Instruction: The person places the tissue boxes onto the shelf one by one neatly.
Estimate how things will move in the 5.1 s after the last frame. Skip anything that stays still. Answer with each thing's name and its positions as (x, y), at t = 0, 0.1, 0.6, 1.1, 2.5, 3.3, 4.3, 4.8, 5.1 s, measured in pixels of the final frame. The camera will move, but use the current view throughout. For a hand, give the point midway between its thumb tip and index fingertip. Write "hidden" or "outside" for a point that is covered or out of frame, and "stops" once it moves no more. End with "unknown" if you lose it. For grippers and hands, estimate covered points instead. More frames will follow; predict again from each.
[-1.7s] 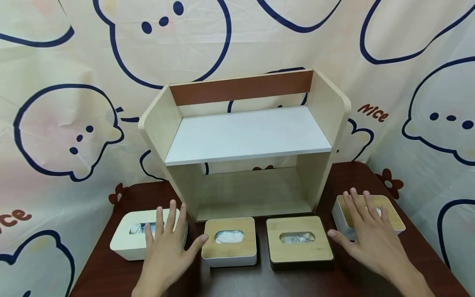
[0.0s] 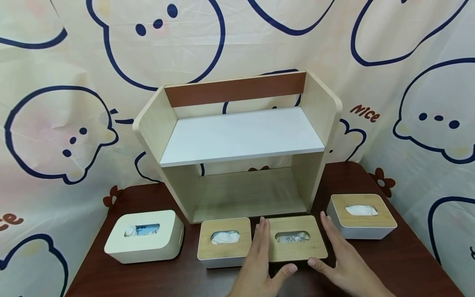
black tissue box with wooden lid: (294, 241) (294, 241) (294, 241) (293, 241) (285, 218) (280, 203) (277, 198) stops
small white tissue box with wooden lid: (225, 243) (225, 243) (225, 243) (225, 243) (225, 241) (222, 235) stops
left hand: (275, 238) (274, 238) (271, 242) (268, 247) (259, 225) (255, 210) (253, 202) stops
right hand: (309, 233) (309, 235) (308, 241) (311, 246) (305, 219) (299, 206) (294, 200) stops

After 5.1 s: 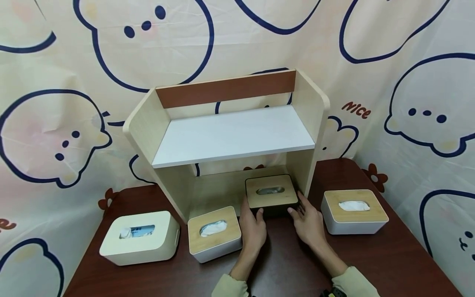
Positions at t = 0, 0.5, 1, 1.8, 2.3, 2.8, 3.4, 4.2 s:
small white tissue box with wooden lid: (215, 233) (215, 233) (215, 233) (215, 233) (214, 233) (214, 233) (214, 228) (213, 208)
left hand: (248, 200) (247, 198) (225, 209) (193, 231) (186, 240) (190, 242) (190, 236) (189, 214)
right hand: (290, 199) (283, 208) (255, 221) (230, 232) (229, 231) (229, 229) (229, 225) (228, 207)

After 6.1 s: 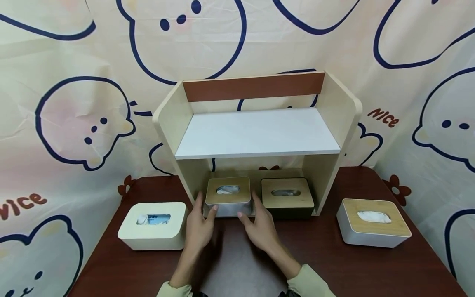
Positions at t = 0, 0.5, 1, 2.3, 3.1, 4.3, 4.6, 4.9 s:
cream tissue box: (154, 226) (154, 226) (154, 226) (154, 226) (154, 226) (164, 234) (169, 236) (175, 235)
left hand: (203, 198) (199, 201) (183, 205) (113, 221) unknown
right hand: (242, 201) (240, 208) (223, 213) (185, 228) (175, 230) (187, 231) (194, 230) (201, 230)

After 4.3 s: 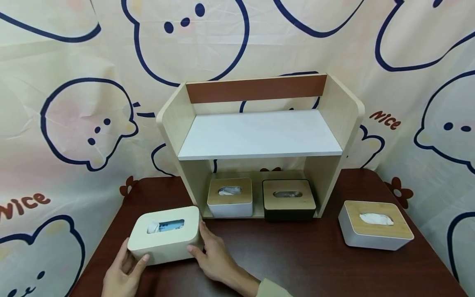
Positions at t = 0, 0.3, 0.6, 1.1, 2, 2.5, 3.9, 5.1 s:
cream tissue box: (165, 235) (171, 236) (177, 236) (202, 230) (234, 216) (234, 205) (218, 163) (215, 125)
left hand: (133, 244) (134, 249) (140, 247) (165, 239) (197, 222) (195, 210) (171, 166) (175, 124)
right hand: (189, 232) (196, 231) (203, 231) (229, 227) (261, 217) (263, 205) (256, 160) (244, 118)

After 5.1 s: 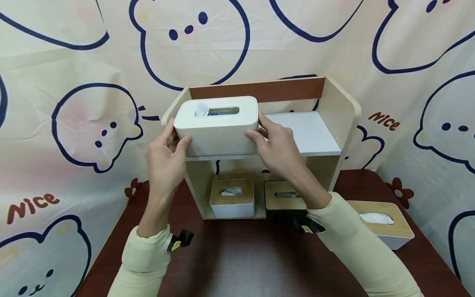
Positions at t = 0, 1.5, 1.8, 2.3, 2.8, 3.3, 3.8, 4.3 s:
left hand: (179, 125) (189, 142) (208, 165) (249, 199) (278, 212) (313, 221) (339, 226) (350, 228)
right hand: (246, 119) (261, 136) (270, 161) (297, 200) (329, 217) (371, 224) (403, 230) (395, 228)

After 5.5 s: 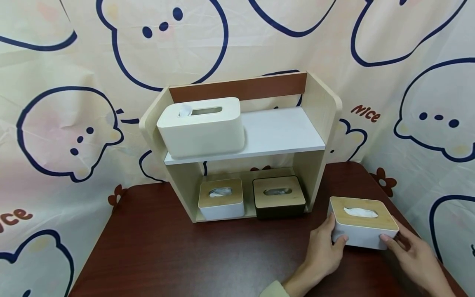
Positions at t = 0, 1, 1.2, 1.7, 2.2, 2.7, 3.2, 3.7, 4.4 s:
large white tissue box with wooden lid: (361, 222) (332, 216) (320, 214) (292, 207) (283, 196) (284, 180) (285, 163) (285, 146) (285, 125)
left hand: (336, 222) (299, 214) (288, 213) (260, 208) (249, 200) (248, 183) (247, 165) (246, 147) (248, 125)
right hand: (382, 222) (353, 220) (341, 217) (312, 208) (303, 197) (306, 180) (313, 162) (313, 143) (309, 121)

